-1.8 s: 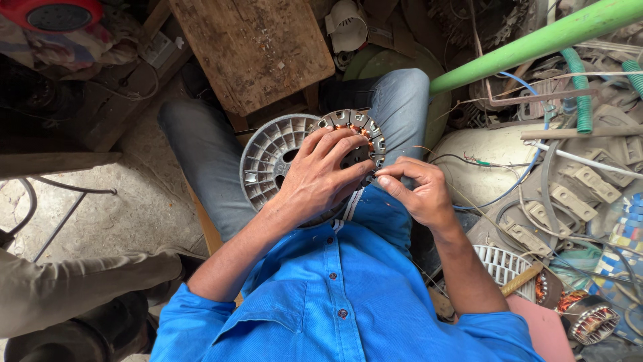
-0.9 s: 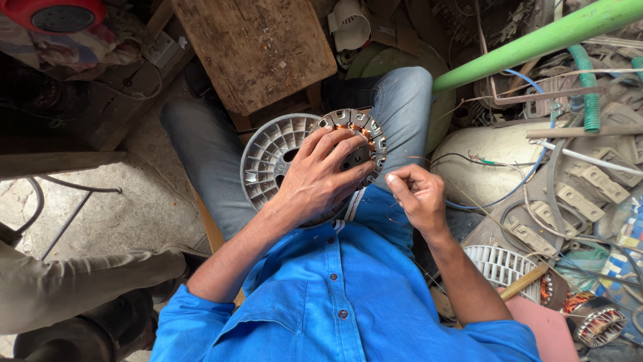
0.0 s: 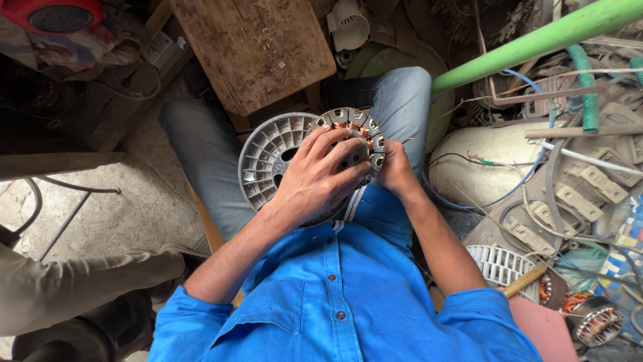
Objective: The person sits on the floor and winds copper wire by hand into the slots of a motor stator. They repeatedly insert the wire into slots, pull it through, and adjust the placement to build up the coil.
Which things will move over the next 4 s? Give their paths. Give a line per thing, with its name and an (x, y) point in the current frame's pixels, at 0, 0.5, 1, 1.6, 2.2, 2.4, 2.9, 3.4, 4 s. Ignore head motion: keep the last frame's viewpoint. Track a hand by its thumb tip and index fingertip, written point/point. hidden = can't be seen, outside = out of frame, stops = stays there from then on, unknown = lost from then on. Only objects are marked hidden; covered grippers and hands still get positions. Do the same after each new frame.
thin copper winding wire: (396, 144) (389, 143) (391, 156) (376, 179) (383, 173) (382, 173) (390, 131) (392, 147) (376, 159)
left hand: (356, 183)/(369, 165) (358, 183)/(369, 164) (361, 183)/(368, 165) (359, 179)/(372, 160) (360, 180)/(370, 162) (358, 181)/(369, 164) (358, 179)/(366, 164) (358, 180)/(367, 165) (359, 175)/(373, 146)
right hand: (350, 152)/(344, 141) (390, 146)/(387, 144) (395, 160)/(392, 161) (381, 182)/(377, 176) (384, 175)/(385, 179) (375, 175)/(377, 179) (368, 138)/(365, 135) (393, 151)/(391, 151) (372, 165)/(373, 169)

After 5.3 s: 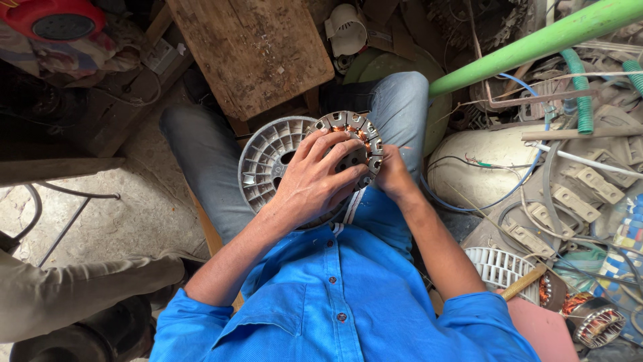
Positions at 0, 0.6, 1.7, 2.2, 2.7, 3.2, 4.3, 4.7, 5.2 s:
thin copper winding wire: (399, 148) (388, 153) (382, 180) (381, 175) (388, 142) (389, 149) (376, 178) (381, 176) (390, 135)
right hand: (349, 152)/(341, 146) (394, 156)/(390, 158) (388, 185)/(384, 181) (373, 173)/(369, 177) (353, 146)/(347, 138) (389, 156)/(386, 156) (383, 181)/(379, 180) (379, 177)/(378, 183) (358, 144)/(350, 132)

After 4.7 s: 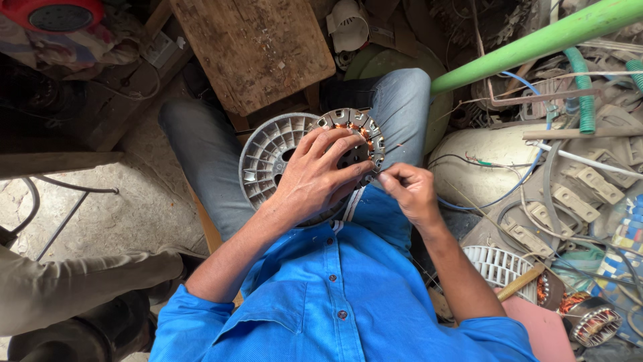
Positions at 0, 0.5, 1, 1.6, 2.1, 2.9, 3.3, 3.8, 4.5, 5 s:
thin copper winding wire: (381, 173) (390, 132) (391, 151) (388, 153) (374, 175) (381, 176) (380, 173) (390, 142) (392, 150) (376, 160)
left hand: (358, 182)/(371, 164) (353, 180)/(368, 164) (356, 182)/(369, 165) (358, 181)/(370, 165) (362, 179)/(365, 154) (358, 184)/(373, 165) (354, 182)/(370, 161) (355, 183)/(369, 165) (359, 185)/(371, 167) (357, 176)/(372, 146)
right hand: (379, 175)/(378, 181) (359, 141)/(351, 129) (395, 154)/(388, 153) (393, 156)/(388, 155) (376, 179)/(374, 170) (383, 178)/(382, 180) (382, 173)/(379, 180) (353, 148)/(344, 141) (396, 153)/(392, 155) (376, 166)/(375, 160)

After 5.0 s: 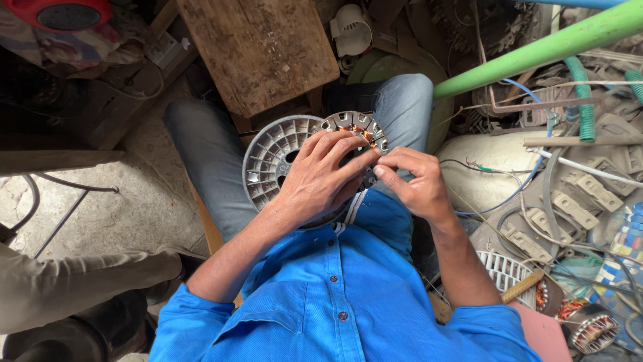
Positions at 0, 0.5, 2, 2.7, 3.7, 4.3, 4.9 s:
thin copper winding wire: (378, 164) (392, 153) (396, 146) (399, 150) (395, 174) (392, 182) (391, 180)
right hand: (378, 170)/(378, 164) (388, 172)/(399, 130) (332, 136)/(330, 100) (319, 157)/(314, 126) (380, 101)/(369, 95) (382, 133)/(381, 112) (339, 146)/(336, 112)

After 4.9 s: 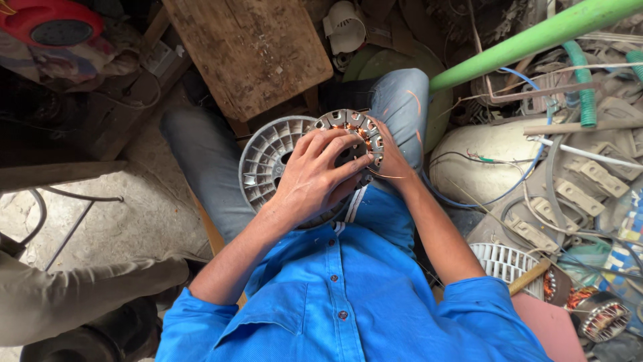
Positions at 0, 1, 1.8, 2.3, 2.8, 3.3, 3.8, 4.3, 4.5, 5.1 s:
thin copper winding wire: (390, 177) (401, 143) (377, 177) (381, 172) (386, 147) (373, 163) (390, 178) (378, 175) (375, 176) (383, 136)
right hand: (336, 146)/(332, 112) (432, 168)/(438, 122) (381, 180)/(383, 177) (370, 175)/(367, 164) (386, 150)/(385, 147) (378, 169)/(375, 168) (394, 183)/(390, 181) (381, 179)/(380, 177) (376, 179)/(377, 178) (355, 142)/(347, 136)

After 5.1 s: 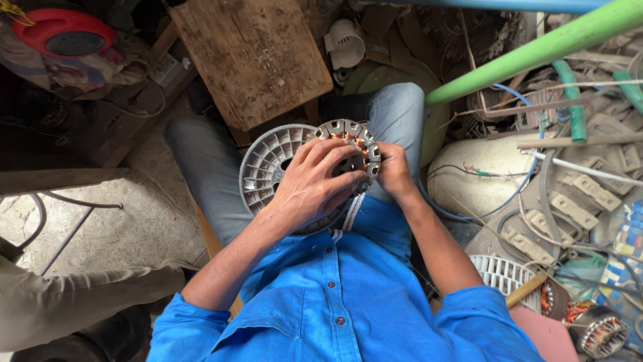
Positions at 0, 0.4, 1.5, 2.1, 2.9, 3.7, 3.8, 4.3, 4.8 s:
thin copper winding wire: (381, 147) (383, 154) (374, 170) (375, 176) (379, 146) (365, 164) (367, 170) (381, 171) (381, 155)
left hand: (354, 191)/(365, 172) (361, 202)/(368, 159) (364, 198)/(368, 159) (363, 197)/(361, 170) (362, 198)/(363, 169) (363, 197)/(359, 158) (362, 197)/(364, 156) (361, 194)/(361, 165) (360, 196)/(361, 166)
right hand: (354, 153)/(346, 146) (380, 155)/(375, 151) (376, 173)/(378, 168) (377, 179)/(377, 175) (363, 150)/(358, 142) (372, 168)/(370, 166) (367, 176)/(366, 171) (381, 174)/(381, 174) (353, 161)/(345, 153)

